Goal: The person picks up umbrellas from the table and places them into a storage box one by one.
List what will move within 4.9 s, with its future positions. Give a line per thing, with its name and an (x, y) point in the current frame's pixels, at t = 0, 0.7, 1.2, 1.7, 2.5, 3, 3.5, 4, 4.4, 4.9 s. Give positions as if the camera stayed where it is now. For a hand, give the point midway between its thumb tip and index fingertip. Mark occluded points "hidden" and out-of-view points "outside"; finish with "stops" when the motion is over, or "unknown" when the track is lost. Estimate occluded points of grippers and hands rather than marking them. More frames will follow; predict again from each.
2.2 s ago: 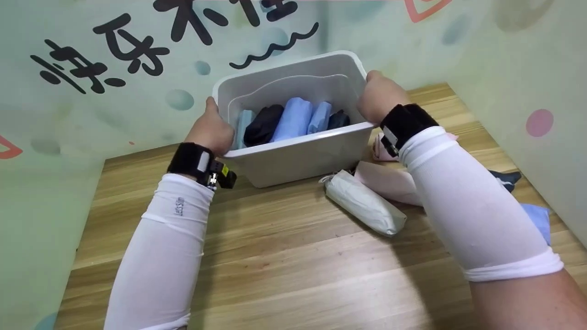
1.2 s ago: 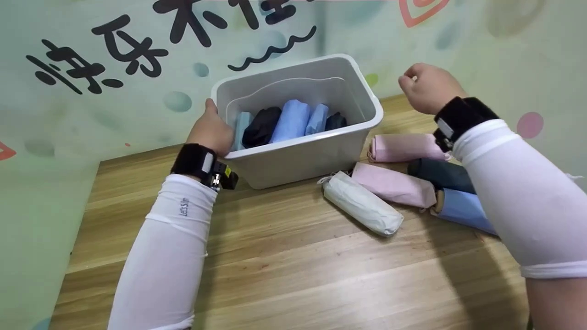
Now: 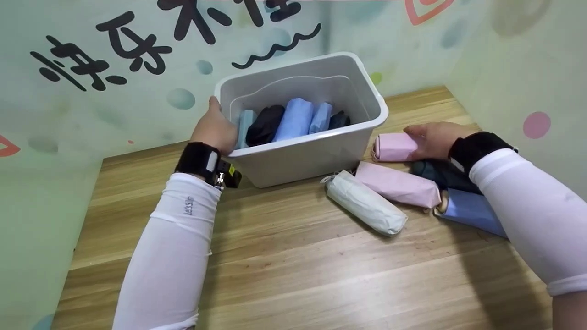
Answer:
short pink folded umbrella: (413, 147) (411, 149) (412, 145) (416, 98) (347, 60) (328, 81) (328, 88) (329, 96) (329, 97) (327, 109)
right hand: (403, 138) (404, 148) (407, 141) (414, 95) (359, 59) (338, 78) (334, 82) (336, 89) (334, 92) (328, 105)

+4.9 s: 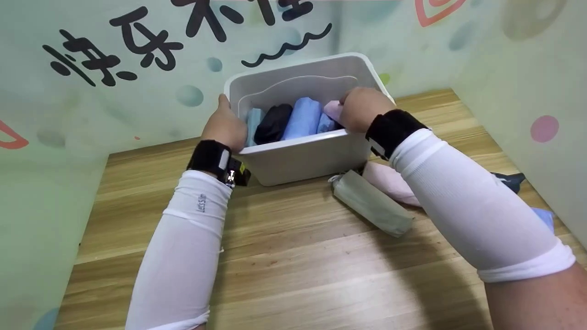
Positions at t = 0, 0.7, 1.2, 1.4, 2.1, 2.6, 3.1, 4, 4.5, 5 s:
dark green folded umbrella: (508, 182) (508, 182) (508, 182) (508, 182) (508, 182) (508, 182) (508, 182) (467, 179) stops
right hand: (336, 107) (341, 105) (338, 97) (338, 94) (413, 86) (431, 138) (448, 167) (451, 174) (463, 175) (471, 174)

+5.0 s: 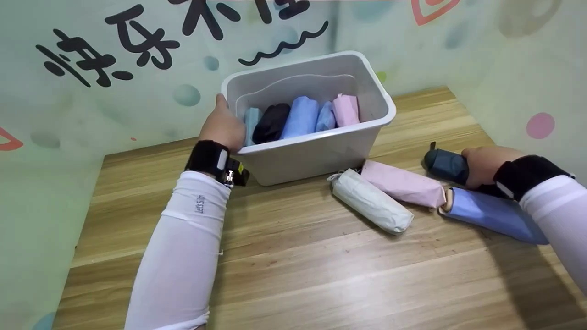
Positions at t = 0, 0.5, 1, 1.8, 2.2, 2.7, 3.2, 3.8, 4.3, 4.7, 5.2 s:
dark green folded umbrella: (465, 171) (466, 164) (459, 144) (423, 77) (387, 65) (350, 57) (335, 76) (336, 83) (336, 87) (336, 88) (333, 106)
right hand: (469, 170) (471, 165) (461, 144) (430, 81) (396, 61) (356, 55) (343, 74) (343, 80) (343, 81) (343, 82) (349, 83)

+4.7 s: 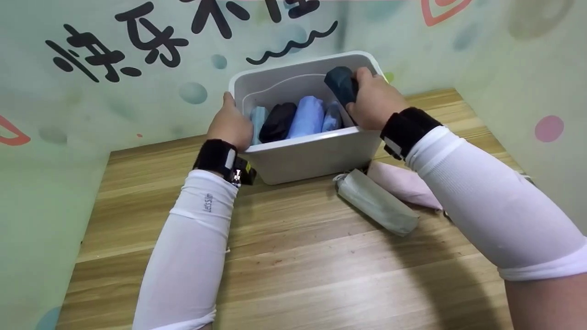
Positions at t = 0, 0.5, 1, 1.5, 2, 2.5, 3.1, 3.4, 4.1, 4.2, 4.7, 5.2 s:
dark green folded umbrella: (344, 90) (341, 107) stops
right hand: (351, 83) (357, 84) (356, 85) (354, 83) (372, 80) (427, 111) (461, 193) (472, 210) (486, 207) stops

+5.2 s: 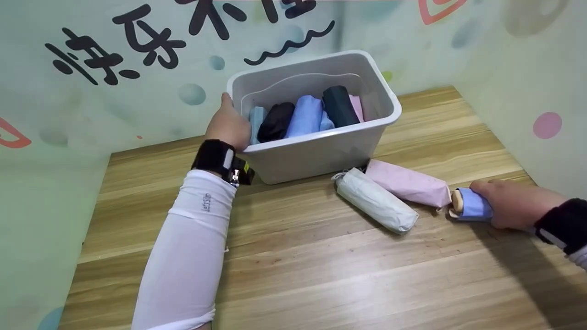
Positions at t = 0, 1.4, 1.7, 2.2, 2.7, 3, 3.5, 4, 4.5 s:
blue folded umbrella with wooden handle: (491, 209) (429, 117) (393, 89) (359, 73) (344, 86) (343, 91) (341, 93) stops
right hand: (485, 203) (418, 94) (384, 66) (353, 48) (345, 66) (347, 76) (344, 76) (343, 80) (342, 84)

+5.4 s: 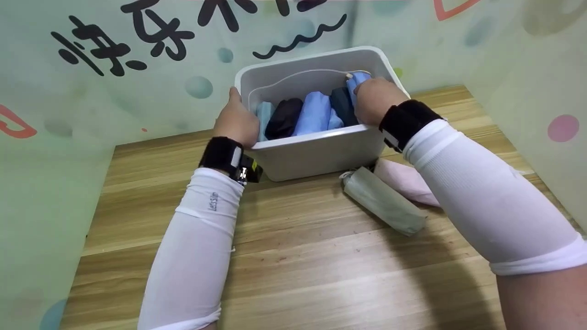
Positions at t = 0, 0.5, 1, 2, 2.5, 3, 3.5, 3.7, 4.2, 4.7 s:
right hand: (360, 100) (362, 100) (356, 86) (392, 86) (424, 99) (426, 125) (416, 152) (414, 161) (412, 175) (413, 182)

